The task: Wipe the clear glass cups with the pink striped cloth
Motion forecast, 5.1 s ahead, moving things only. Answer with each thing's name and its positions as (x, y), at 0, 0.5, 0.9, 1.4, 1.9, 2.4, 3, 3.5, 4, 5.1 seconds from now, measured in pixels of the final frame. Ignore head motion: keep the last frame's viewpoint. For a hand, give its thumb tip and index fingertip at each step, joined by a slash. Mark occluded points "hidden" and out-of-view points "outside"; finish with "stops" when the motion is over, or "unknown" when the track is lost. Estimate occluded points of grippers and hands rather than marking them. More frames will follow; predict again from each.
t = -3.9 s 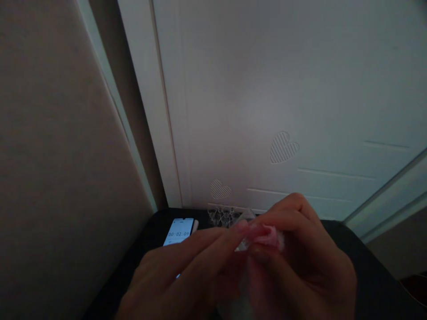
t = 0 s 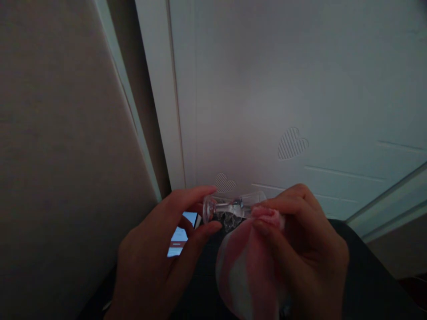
clear stemmed glass cup: (234, 208) (235, 207) (231, 211) (231, 210) (211, 221) (207, 237) (218, 237) (210, 228) (212, 235) (209, 241)
pink and white striped cloth: (250, 265) (261, 262) (253, 262) (255, 264) (249, 264) (246, 271) (245, 270) (249, 272) (243, 274) (239, 274)
left hand: (213, 214)/(215, 192) (216, 217)/(216, 197) (213, 215)/(213, 200) (213, 218)/(210, 199) (197, 213)/(201, 200) (213, 228)/(215, 198) (226, 232)/(229, 220) (221, 225)/(229, 211) (223, 229)/(220, 226) (223, 236)/(224, 236)
right hand: (256, 218)/(255, 216) (254, 215)/(250, 216) (250, 220)/(250, 220) (251, 221)/(248, 221) (254, 223)/(250, 225) (241, 227)/(236, 224) (248, 226)/(246, 226) (243, 231)/(239, 233) (238, 235)/(236, 236) (230, 236)/(222, 239)

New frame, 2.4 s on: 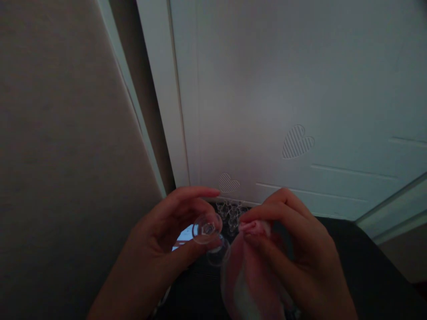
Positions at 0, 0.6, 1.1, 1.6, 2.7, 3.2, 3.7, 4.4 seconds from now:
clear stemmed glass cup: (211, 238) (222, 238) (215, 229) (217, 236) (214, 241) (207, 239) (213, 231) (213, 231)
pink and white striped cloth: (252, 274) (251, 273) (255, 275) (250, 277) (244, 277) (236, 267) (246, 267) (252, 276)
left hand: (218, 229)/(220, 198) (231, 233)/(233, 221) (226, 226)/(234, 212) (228, 230)/(224, 226) (228, 237)/(229, 237) (221, 235)/(217, 232) (220, 224)/(204, 221) (207, 212)/(193, 187)
right hand: (247, 228)/(241, 225) (253, 227)/(251, 227) (249, 232)/(244, 234) (244, 236)/(241, 237) (235, 237)/(227, 240) (236, 237)/(229, 243) (242, 233)/(240, 239) (245, 232)/(243, 234)

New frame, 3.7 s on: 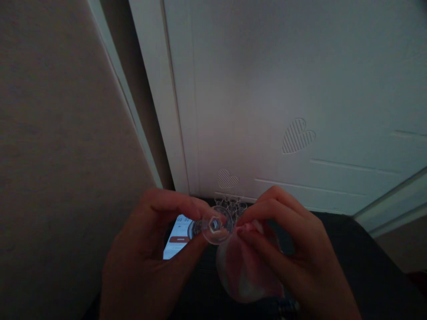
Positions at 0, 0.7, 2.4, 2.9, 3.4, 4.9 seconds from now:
clear stemmed glass cup: (210, 228) (210, 228) (224, 243) (220, 231) (215, 219) (221, 225)
pink and white striped cloth: (246, 265) (252, 275) (248, 229) (248, 225) (228, 245) (246, 250)
left hand: (218, 220)/(200, 217) (204, 208)/(188, 181) (230, 228)/(229, 212) unknown
right hand: (241, 229)/(239, 235) (245, 228)/(242, 231) (282, 207)/(277, 205) (264, 207)/(257, 210) (257, 205)/(248, 210) (238, 226)/(243, 252)

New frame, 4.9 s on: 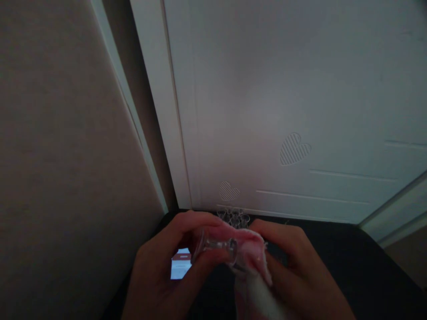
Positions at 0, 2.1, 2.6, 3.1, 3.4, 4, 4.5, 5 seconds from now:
clear stemmed glass cup: (228, 248) hidden hidden (247, 261) (242, 257) (240, 246) (226, 255) (227, 256)
pink and white striped cloth: (252, 271) hidden (261, 271) (272, 262) (273, 264) (261, 276) (255, 280) (254, 274)

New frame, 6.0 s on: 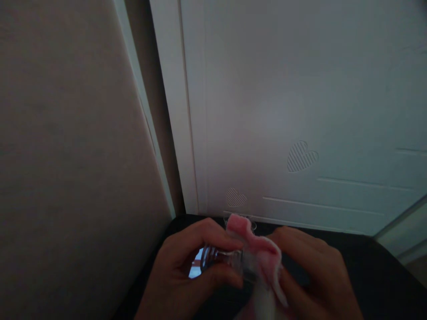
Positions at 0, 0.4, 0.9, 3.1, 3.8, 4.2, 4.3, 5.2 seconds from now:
clear stemmed glass cup: (234, 260) (235, 259) (243, 256) (248, 245) (246, 238) stops
pink and white striped cloth: (262, 268) (263, 267) (267, 262) (277, 253) (269, 256) (269, 264) stops
left hand: (247, 270)/(239, 256) (246, 272)/(231, 262) (246, 259)/(255, 249) (247, 254)/(248, 243) (247, 247)/(248, 237) (249, 252)/(254, 235) (250, 253)/(256, 237) (247, 249)/(249, 245)
right hand: (268, 259)/(265, 271) (266, 258)/(265, 269) (272, 249)/(272, 261) (281, 243)/(271, 252) (275, 245)/(270, 253) (276, 243)/(271, 248) (276, 243)/(272, 249) (280, 249)/(276, 251)

